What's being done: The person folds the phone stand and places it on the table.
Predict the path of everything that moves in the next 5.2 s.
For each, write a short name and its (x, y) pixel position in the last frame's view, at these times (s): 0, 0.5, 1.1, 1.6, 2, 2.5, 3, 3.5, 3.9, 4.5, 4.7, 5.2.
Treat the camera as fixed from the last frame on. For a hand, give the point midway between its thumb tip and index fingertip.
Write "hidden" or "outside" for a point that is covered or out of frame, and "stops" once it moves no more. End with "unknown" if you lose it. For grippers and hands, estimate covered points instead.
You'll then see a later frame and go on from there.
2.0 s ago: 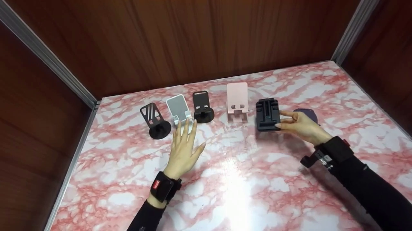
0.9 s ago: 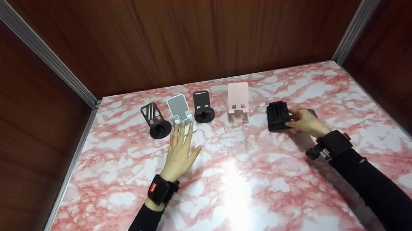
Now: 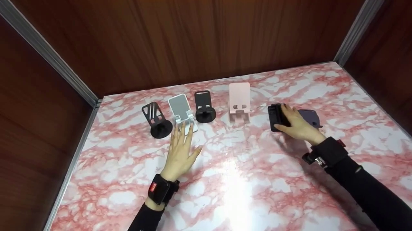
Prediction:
right hand: (281, 112) (275, 113) (271, 120) (269, 122) (268, 122) (267, 123) stops

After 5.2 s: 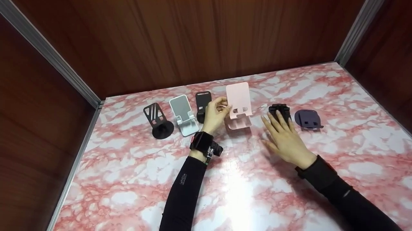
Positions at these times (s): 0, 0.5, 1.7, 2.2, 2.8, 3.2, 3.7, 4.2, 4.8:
pink phone stand: (239, 105) (237, 107) (238, 123) (236, 126) (234, 127) (232, 128) (234, 129) stops
left hand: (234, 101) (232, 104) (231, 119) (229, 124) (228, 124) (225, 122) (226, 124) (227, 127) (227, 128)
right hand: (266, 126) (265, 126) (247, 130) (247, 133) (247, 135) (246, 135) (247, 133) (247, 134) (250, 131)

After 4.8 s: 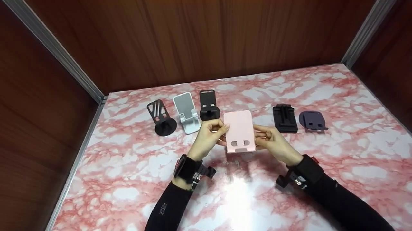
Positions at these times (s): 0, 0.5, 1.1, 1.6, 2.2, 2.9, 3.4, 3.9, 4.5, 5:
pink phone stand: (239, 131) (240, 133) (243, 128) (244, 127) (245, 128) (245, 129) (244, 130) (246, 129) (252, 123) (259, 120)
left hand: (231, 127) (232, 129) (232, 121) (236, 124) (237, 125) (238, 126) (238, 127) (236, 122) (217, 115) (212, 118)
right hand: (254, 131) (255, 128) (254, 126) (254, 124) (255, 123) (255, 126) (254, 127) (254, 126) (259, 119) (266, 111)

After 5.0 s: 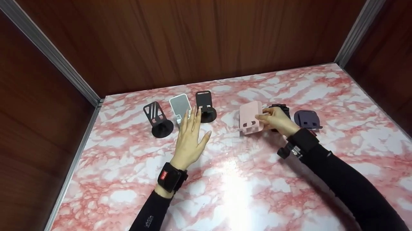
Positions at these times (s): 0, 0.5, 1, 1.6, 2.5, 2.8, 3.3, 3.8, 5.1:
black round-base phone stand with solid plate: (205, 106) (205, 106) (205, 106) (205, 106) (205, 106) (205, 106) (205, 106) (206, 105) (214, 111)
left hand: (208, 118) (207, 120) (208, 121) (206, 121) (207, 108) (206, 103) (206, 100) (204, 100) (211, 108)
right hand: (262, 111) (265, 109) (268, 103) (266, 95) (251, 110) (248, 114) (245, 119) stops

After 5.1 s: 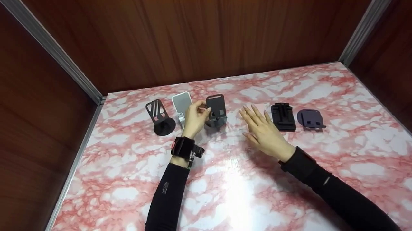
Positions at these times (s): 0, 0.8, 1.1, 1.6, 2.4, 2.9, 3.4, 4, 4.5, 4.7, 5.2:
black round-base phone stand with solid plate: (216, 110) (234, 122) (236, 125) (237, 126) (236, 127) stops
left hand: (213, 106) (231, 116) (234, 119) (233, 120) (232, 123) (231, 123) (229, 123) (229, 124) (229, 125) stops

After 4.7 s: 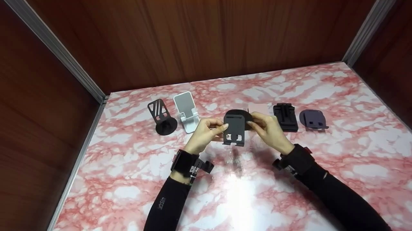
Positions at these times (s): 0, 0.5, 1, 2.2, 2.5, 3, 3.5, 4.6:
left hand: (231, 126) (231, 128) (232, 127) (232, 116) (232, 118) (233, 120) (234, 122) (233, 126)
right hand: (250, 119) (249, 119) (249, 119) (246, 116) (243, 118) (244, 120) (244, 122) (241, 125)

